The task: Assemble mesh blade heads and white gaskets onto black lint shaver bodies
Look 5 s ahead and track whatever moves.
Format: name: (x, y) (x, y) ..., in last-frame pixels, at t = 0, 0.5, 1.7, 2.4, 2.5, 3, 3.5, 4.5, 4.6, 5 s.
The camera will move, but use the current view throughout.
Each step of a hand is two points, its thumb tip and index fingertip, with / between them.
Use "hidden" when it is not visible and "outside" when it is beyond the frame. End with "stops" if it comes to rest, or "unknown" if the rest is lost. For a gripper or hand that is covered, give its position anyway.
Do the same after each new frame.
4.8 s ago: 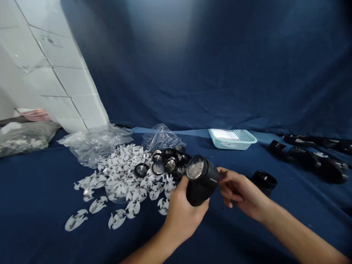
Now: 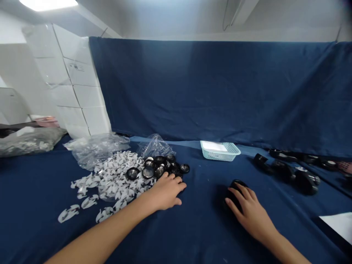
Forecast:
black lint shaver body: (237, 194) (198, 220) (197, 211) (197, 211) (197, 211) (202, 210) (201, 218) (202, 226) stops
round mesh head with black rim: hidden hidden (184, 194) (184, 197) (185, 197) (188, 201) (190, 198) (193, 202) stops
left hand: (181, 200)/(188, 186) (179, 191)/(188, 183) (173, 198)/(186, 186) (173, 197)/(185, 188) (174, 196)/(184, 187) (182, 189)/(185, 188) (185, 198)/(186, 188) (191, 212)/(193, 192) stops
right hand: (227, 202)/(227, 191) (194, 243)/(189, 217) (209, 148)/(212, 144) (216, 156)/(215, 151) (221, 164)/(216, 163) (207, 204)/(200, 194) (204, 216)/(199, 195) (204, 215)/(199, 193) stops

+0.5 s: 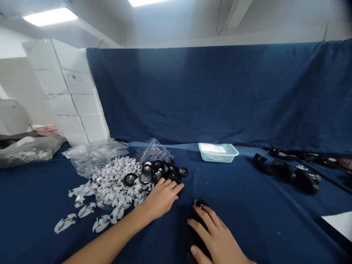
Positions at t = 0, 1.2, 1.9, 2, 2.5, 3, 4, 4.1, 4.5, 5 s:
black lint shaver body: (197, 224) (194, 214) (194, 214) (194, 214) (199, 214) (199, 222) (200, 230) (201, 230) (201, 231) (203, 234)
round mesh head with black rim: hidden (182, 198) (182, 201) (182, 201) (186, 204) (188, 201) (190, 206) stops
left hand: (177, 194)/(185, 187) (170, 202)/(183, 190) (170, 201)/(182, 191) (171, 200)/(181, 190) (178, 193)/(182, 191) (181, 202)/(183, 192) (188, 216)/(190, 195) (188, 215)/(191, 197) stops
right hand: (192, 248)/(187, 221) (207, 150)/(209, 146) (213, 157)/(212, 152) (218, 165)/(213, 165) (205, 207)/(197, 197) (203, 219)/(197, 198) (202, 218)/(197, 196) (202, 219)/(197, 196) (202, 218)/(197, 194) (194, 187)/(190, 176)

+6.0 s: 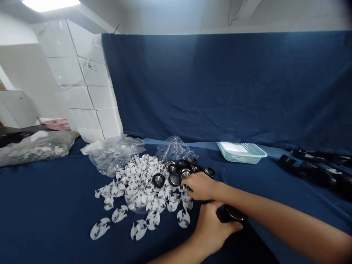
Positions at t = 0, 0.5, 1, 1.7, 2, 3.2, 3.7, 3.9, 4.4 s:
black lint shaver body: (250, 241) (250, 241) (250, 241) (250, 241) (250, 241) (258, 252) (257, 256) (256, 257) (252, 254)
round mesh head with black rim: (232, 214) (207, 189) (216, 208) hidden hidden (214, 200) stops
white plastic blade gasket: (188, 188) (234, 170) (237, 205) (238, 207) (238, 206) (244, 210) (239, 210) (241, 214) (244, 214)
left hand: (244, 231)/(240, 210) (210, 199)/(210, 184) (225, 206)/(229, 200) (234, 212)/(243, 212) (236, 215)/(242, 212) (252, 226)/(244, 206) (243, 216)/(243, 209) (242, 212)/(242, 210) (242, 210)/(247, 215)
right hand: (189, 191)/(184, 189) (234, 172)/(229, 170) (240, 202)/(237, 203) (239, 203)/(238, 205) (240, 203)/(234, 199) (254, 227)/(245, 212) (252, 231)/(244, 214) (251, 233)/(246, 216) (251, 230)/(246, 210)

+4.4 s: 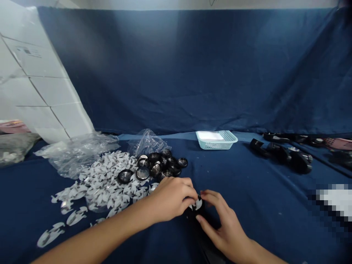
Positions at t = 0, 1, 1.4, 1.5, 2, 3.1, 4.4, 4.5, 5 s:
black lint shaver body: (207, 236) (207, 238) (208, 236) (208, 236) (207, 235) (204, 231) (203, 230) (203, 230) (199, 234)
left hand: (194, 199)/(199, 204) (195, 200)/(201, 205) (191, 197)/(200, 208) (194, 196)/(202, 203) (189, 195)/(199, 202) (201, 196)/(198, 190) (195, 197)/(198, 195) (196, 196)/(198, 190) (200, 212)/(206, 197)
right hand: (203, 217)/(200, 199) (203, 216)/(203, 194) (203, 217)/(204, 195) (203, 216)/(204, 194) (203, 216)/(208, 191) (203, 215)/(206, 193) (203, 216)/(195, 206) (204, 216)/(194, 206) (203, 223)/(197, 198)

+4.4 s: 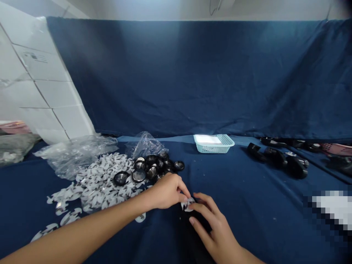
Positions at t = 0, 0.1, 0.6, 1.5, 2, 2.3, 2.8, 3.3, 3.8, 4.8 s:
black lint shaver body: (195, 235) (195, 234) (191, 238) (193, 243) (197, 234) (197, 234) (198, 235) (202, 232) (204, 212) (205, 216)
round mesh head with black rim: (170, 198) (170, 198) (170, 198) (172, 196) (189, 200) (189, 203) (188, 201) (184, 205) (186, 197) (185, 201)
white plastic blade gasket: (188, 204) (188, 203) (185, 210) (186, 212) hidden hidden hidden hidden hidden hidden
left hand: (188, 200)/(191, 198) (189, 199)/(192, 194) (192, 215)/(200, 200) (169, 205)/(185, 192) (198, 225)/(201, 195) (196, 226)/(198, 199) (196, 224)/(195, 199) (192, 225)/(192, 198) (191, 213)/(188, 185) (191, 222)/(188, 189)
right hand: (195, 220)/(188, 209) (196, 220)/(186, 209) (195, 227)/(189, 201) (196, 228)/(194, 197) (195, 222)/(199, 190) unknown

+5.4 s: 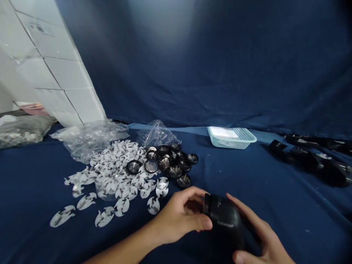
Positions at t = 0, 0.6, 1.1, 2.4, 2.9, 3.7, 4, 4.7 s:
black lint shaver body: (228, 226) (246, 233) (235, 233) (227, 223) (227, 224) (236, 261) outside (239, 238)
round mesh head with black rim: (207, 206) (208, 206) (203, 208) (205, 203) (204, 207) (214, 237) (214, 240) (217, 221)
left hand: (216, 228)/(211, 201) (208, 231)/(224, 208) (214, 217)/(208, 190) (213, 209)/(210, 195) (215, 228)/(211, 194) outside/(232, 226) outside/(235, 235) (223, 257)/(219, 198)
right hand: (234, 252)/(227, 200) (230, 201)/(213, 229) (232, 208)/(211, 206) (229, 228)/(222, 192) (229, 244)/(222, 194) (228, 224)/(208, 235) (226, 226)/(205, 225) (235, 210)/(222, 259)

